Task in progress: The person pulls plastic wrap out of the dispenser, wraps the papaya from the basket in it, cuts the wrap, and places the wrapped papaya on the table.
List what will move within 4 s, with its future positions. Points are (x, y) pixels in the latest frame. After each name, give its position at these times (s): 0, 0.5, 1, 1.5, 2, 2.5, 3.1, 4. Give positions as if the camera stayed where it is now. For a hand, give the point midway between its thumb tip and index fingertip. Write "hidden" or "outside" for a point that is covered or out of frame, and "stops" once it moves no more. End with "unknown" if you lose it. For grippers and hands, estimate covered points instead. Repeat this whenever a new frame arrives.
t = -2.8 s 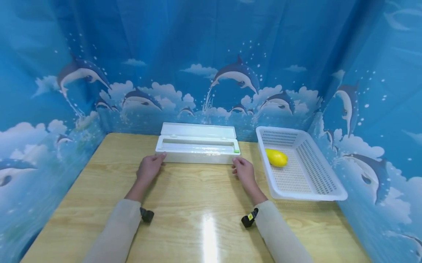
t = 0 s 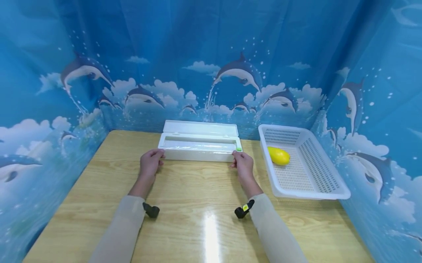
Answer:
clear plastic wrap sheet: (199, 147) (199, 146) (199, 144) (200, 143) (200, 141) (200, 139) (201, 137) (202, 130)
left hand: (162, 150) (162, 145) (162, 140) (163, 136) (161, 133) (160, 130) (159, 124) (158, 111)
right hand: (233, 153) (233, 150) (235, 145) (237, 141) (239, 137) (240, 134) (243, 129) (246, 119)

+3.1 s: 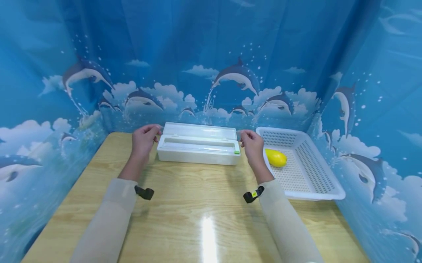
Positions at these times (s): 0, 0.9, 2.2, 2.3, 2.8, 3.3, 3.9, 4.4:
clear plastic wrap sheet: (200, 138) (201, 131) (201, 122) (202, 120) (202, 117) (201, 113) (201, 108) (201, 116)
left hand: (159, 126) (158, 113) (156, 93) (156, 92) (153, 85) (151, 77) (148, 69) (142, 85)
right hand: (241, 131) (244, 121) (249, 106) (249, 104) (252, 96) (254, 87) (259, 81) (264, 96)

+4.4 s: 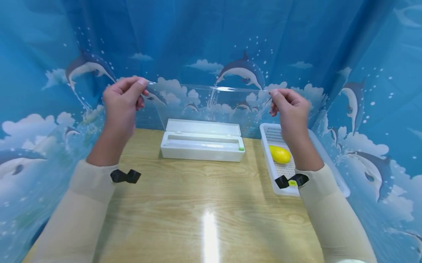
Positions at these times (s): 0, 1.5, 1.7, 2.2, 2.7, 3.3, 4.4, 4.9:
clear plastic wrap sheet: (206, 112) (206, 167) (206, 173) (205, 182) (203, 185) (200, 189) stops
left hand: (145, 80) (136, 182) (140, 193) (146, 199) (152, 201) (152, 214) (155, 222) (155, 224)
right hand: (271, 92) (282, 186) (281, 195) (266, 207) (254, 212) (243, 229) stops

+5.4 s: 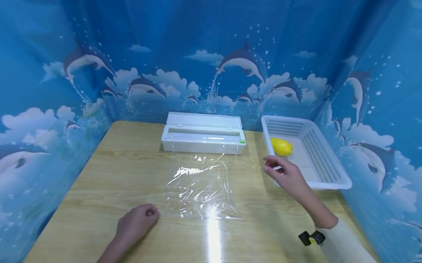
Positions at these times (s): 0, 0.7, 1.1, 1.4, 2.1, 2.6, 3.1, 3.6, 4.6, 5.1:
yellow papaya: (282, 147) (282, 147) (282, 147) (281, 146) (281, 144) (281, 146) (280, 147) (279, 149) (278, 140) (243, 147)
right hand: (262, 163) (285, 134) (282, 135) (283, 139) (284, 143) (283, 145) (280, 145) (277, 145) (278, 136) (243, 144)

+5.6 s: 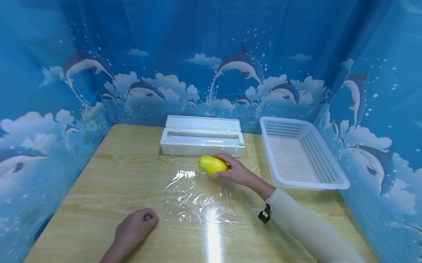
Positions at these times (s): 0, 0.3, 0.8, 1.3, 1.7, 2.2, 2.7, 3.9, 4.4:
yellow papaya: (214, 166) (203, 174) (200, 176) (201, 175) stops
right hand: (212, 165) (204, 173) (201, 174) (201, 172) (200, 171) (201, 171) (201, 171) (234, 197) (238, 219)

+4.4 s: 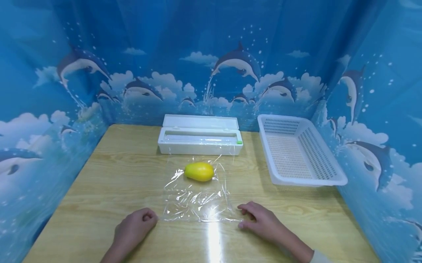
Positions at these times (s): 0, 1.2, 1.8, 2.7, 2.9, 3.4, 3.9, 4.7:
clear plastic wrap sheet: (198, 186) (199, 186) (200, 182) (199, 169) (198, 168) (199, 166) stops
left hand: (155, 220) (154, 220) (156, 212) (158, 178) (158, 171) (160, 158) (160, 154) (163, 163)
right hand: (237, 217) (241, 218) (245, 203) (245, 173) (244, 168) (240, 151) (235, 152) (232, 162)

